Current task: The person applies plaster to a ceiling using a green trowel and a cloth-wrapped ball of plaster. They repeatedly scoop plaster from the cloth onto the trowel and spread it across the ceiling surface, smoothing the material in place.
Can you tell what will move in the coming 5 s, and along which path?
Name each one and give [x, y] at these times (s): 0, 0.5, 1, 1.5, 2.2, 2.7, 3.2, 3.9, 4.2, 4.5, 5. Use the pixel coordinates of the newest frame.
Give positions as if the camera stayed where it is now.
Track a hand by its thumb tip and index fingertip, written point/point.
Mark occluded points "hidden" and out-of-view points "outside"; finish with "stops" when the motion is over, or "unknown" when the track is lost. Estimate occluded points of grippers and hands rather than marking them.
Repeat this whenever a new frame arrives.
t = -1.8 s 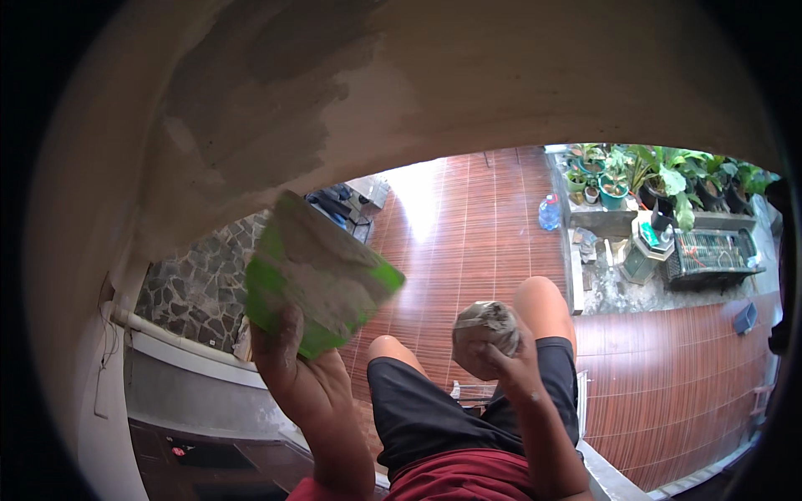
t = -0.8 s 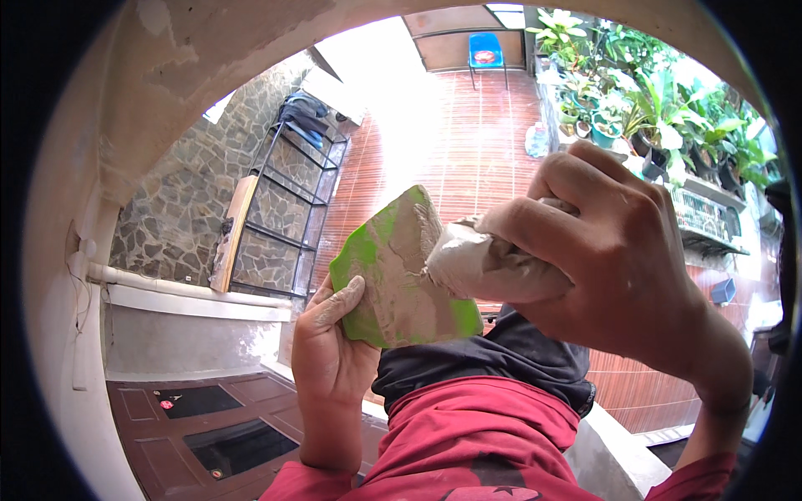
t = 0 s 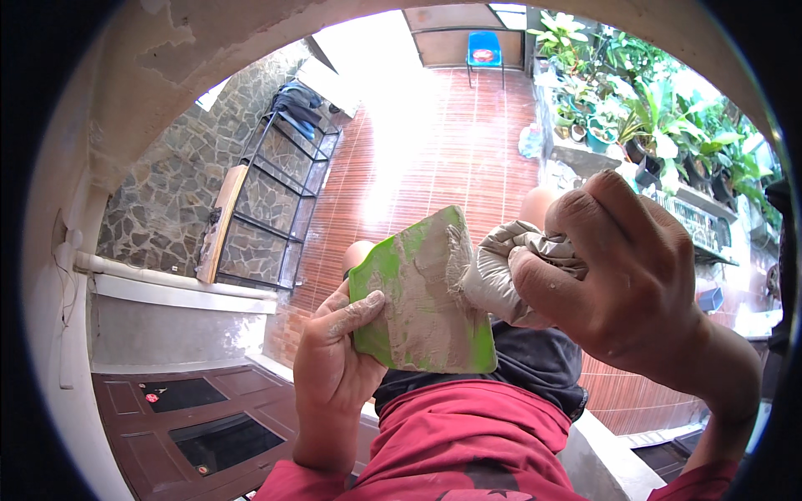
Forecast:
green plastic trowel: [420, 294] [422, 310] [402, 292] [387, 252] hidden hidden hidden hidden hidden hidden hidden
cloth-wrapped ball of plaster: [516, 273] [514, 239] [516, 247] [516, 275] [462, 287] [469, 281] stops
left hand: [366, 295]/[386, 257] [368, 308]/[394, 270] [348, 295]/[376, 265] [325, 268]/[352, 240] unknown
right hand: [535, 288]/[541, 262] [526, 245]/[539, 222] [491, 264]/[497, 229] [503, 284]/[506, 252] [453, 288]/[454, 273] [460, 282]/[463, 266] [458, 279]/[461, 264] stops

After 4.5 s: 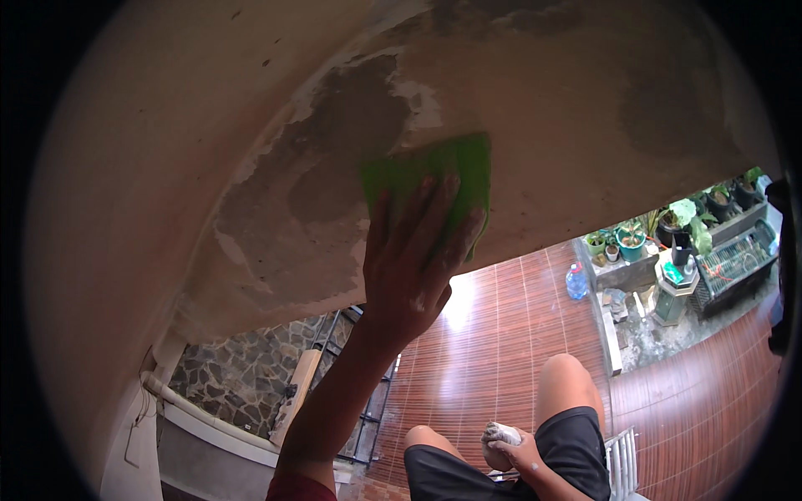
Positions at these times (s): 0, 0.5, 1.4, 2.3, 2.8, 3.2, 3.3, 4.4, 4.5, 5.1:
green plastic trowel: [429, 188] [372, 104] [311, 275] [463, 172] [283, 177] [410, 130] [465, 130] [507, 198] [441, 202] [458, 95]
left hand: [434, 246]/[478, 205] [388, 178]/[422, 114] [280, 303]/[262, 275] [518, 230]/[487, 158] [312, 209]/[271, 158] [473, 178]/[417, 105] [523, 186]/[489, 94] [527, 271]/[551, 193] [469, 278]/[467, 200] [518, 131]/[492, 58]

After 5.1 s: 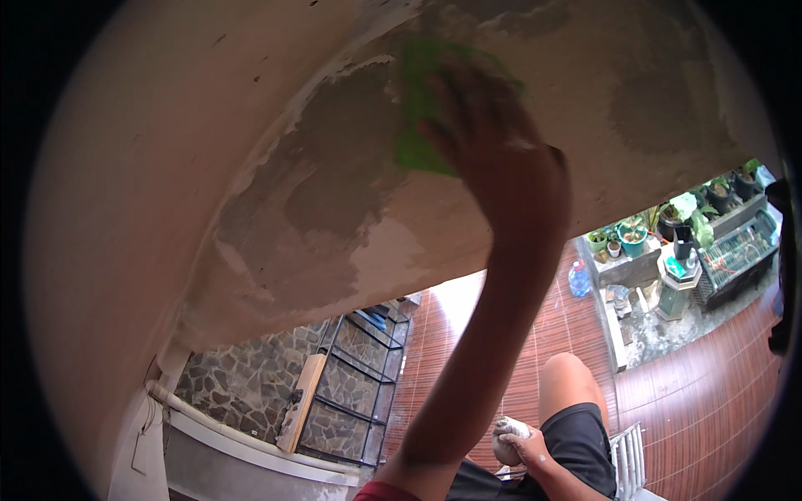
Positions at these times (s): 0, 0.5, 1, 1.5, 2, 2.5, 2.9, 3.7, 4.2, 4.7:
green plastic trowel: [446, 103] [410, 126] [379, 98] [378, 126] [455, 209] [341, 131] [355, 96] [299, 243] [343, 244] [392, 264]
left hand: [509, 136]/[478, 64] [428, 203]/[462, 141] [400, 172]/[432, 101] [389, 198]/[426, 148] [471, 270]/[505, 238] [352, 197]/[382, 144] [383, 160]/[409, 90] [316, 291]/[304, 242] [385, 270]/[349, 229] [426, 333]/[396, 292]

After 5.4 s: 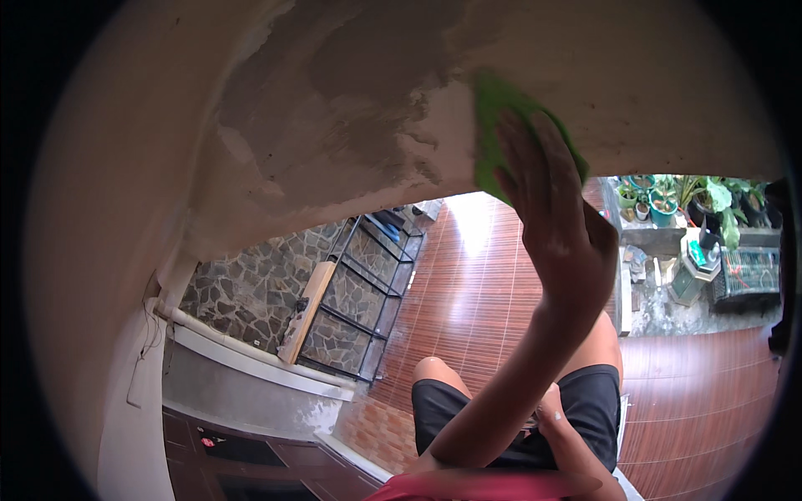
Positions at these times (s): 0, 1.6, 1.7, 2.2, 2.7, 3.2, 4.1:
green plastic trowel: [520, 138] [393, 238] [397, 256] [458, 371] [466, 395] [474, 399] [476, 406]
cloth-wrapped ball of plaster: [534, 416] [541, 381] [542, 381] [555, 384] [525, 411] [513, 431] [508, 417]
left hand: [566, 200]/[539, 111] [414, 261]/[358, 231] [382, 290]/[349, 256] [424, 377]/[427, 352] [433, 388]/[441, 358] [442, 391]/[447, 358] [446, 393]/[454, 360]
right hand: [519, 387]/[520, 375] [535, 377]/[539, 362] [533, 375]/[539, 358] [540, 403]/[546, 373] [528, 422]/[530, 403] [520, 430]/[537, 429] [513, 416]/[531, 428]

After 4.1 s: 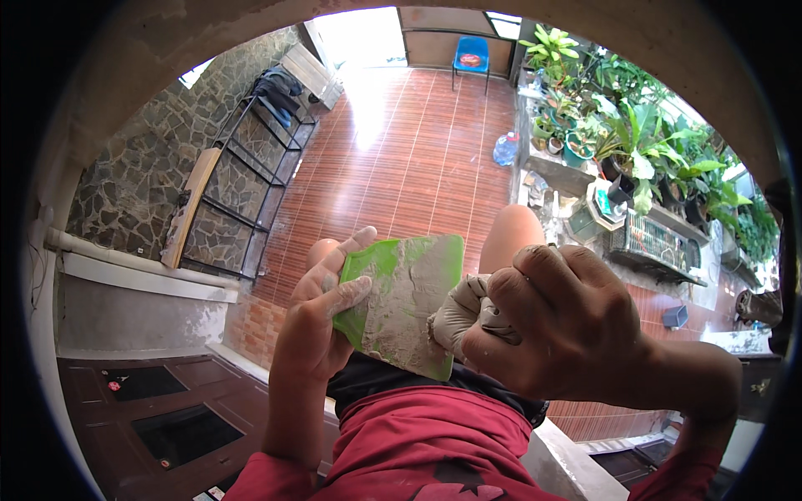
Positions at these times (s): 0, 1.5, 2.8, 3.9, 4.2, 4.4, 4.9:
green plastic trowel: [401, 301] [400, 321] [313, 237] hidden hidden hidden hidden
cloth-wrapped ball of plaster: [470, 316] [490, 282] [469, 261] [438, 281] [434, 281] [435, 285] [441, 277]
left hand: [363, 280]/[367, 236] [362, 305]/[366, 233] [269, 256]/[292, 228] unknown
right hand: [475, 315]/[509, 333] [515, 296]/[521, 295] [462, 257]/[453, 235] [428, 275]/[428, 263] [426, 273]/[427, 262] [426, 276]/[427, 265] [434, 270]/[436, 259]

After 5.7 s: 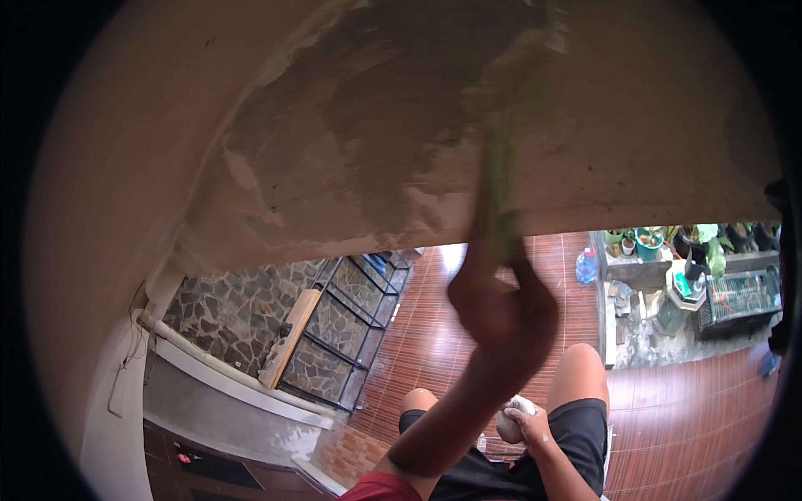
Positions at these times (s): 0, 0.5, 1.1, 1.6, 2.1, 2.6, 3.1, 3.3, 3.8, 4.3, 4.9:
green plastic trowel: [505, 169] [335, 209] [503, 154] [332, 225] [461, 146] [430, 261] [432, 179] [490, 167] [402, 267] [475, 400] [458, 386]
cloth-wrapped ball of plaster: [514, 420] [510, 416] [512, 421] [519, 414] [515, 419] [517, 414] [510, 416] [515, 422] [519, 412] [523, 410] [475, 416]
left hand: [518, 235]/[479, 182] [355, 219]/[323, 207] [548, 216]/[545, 141] [363, 235]/[317, 212] [509, 182]/[479, 118] [462, 273]/[408, 236] [484, 209]/[442, 161] [533, 213]/[521, 156] [399, 318]/[367, 291] [445, 405]/[462, 391] [435, 394]/[463, 380]
right hand: [507, 412]/[510, 403] [504, 412]/[507, 402] [503, 414]/[504, 405] [512, 410]/[513, 401] [505, 412]/[507, 403] [510, 410]/[512, 401] [504, 411]/[506, 402] [503, 413]/[505, 405] [513, 407]/[514, 398] [534, 406]/[523, 394] [474, 418]/[480, 392]

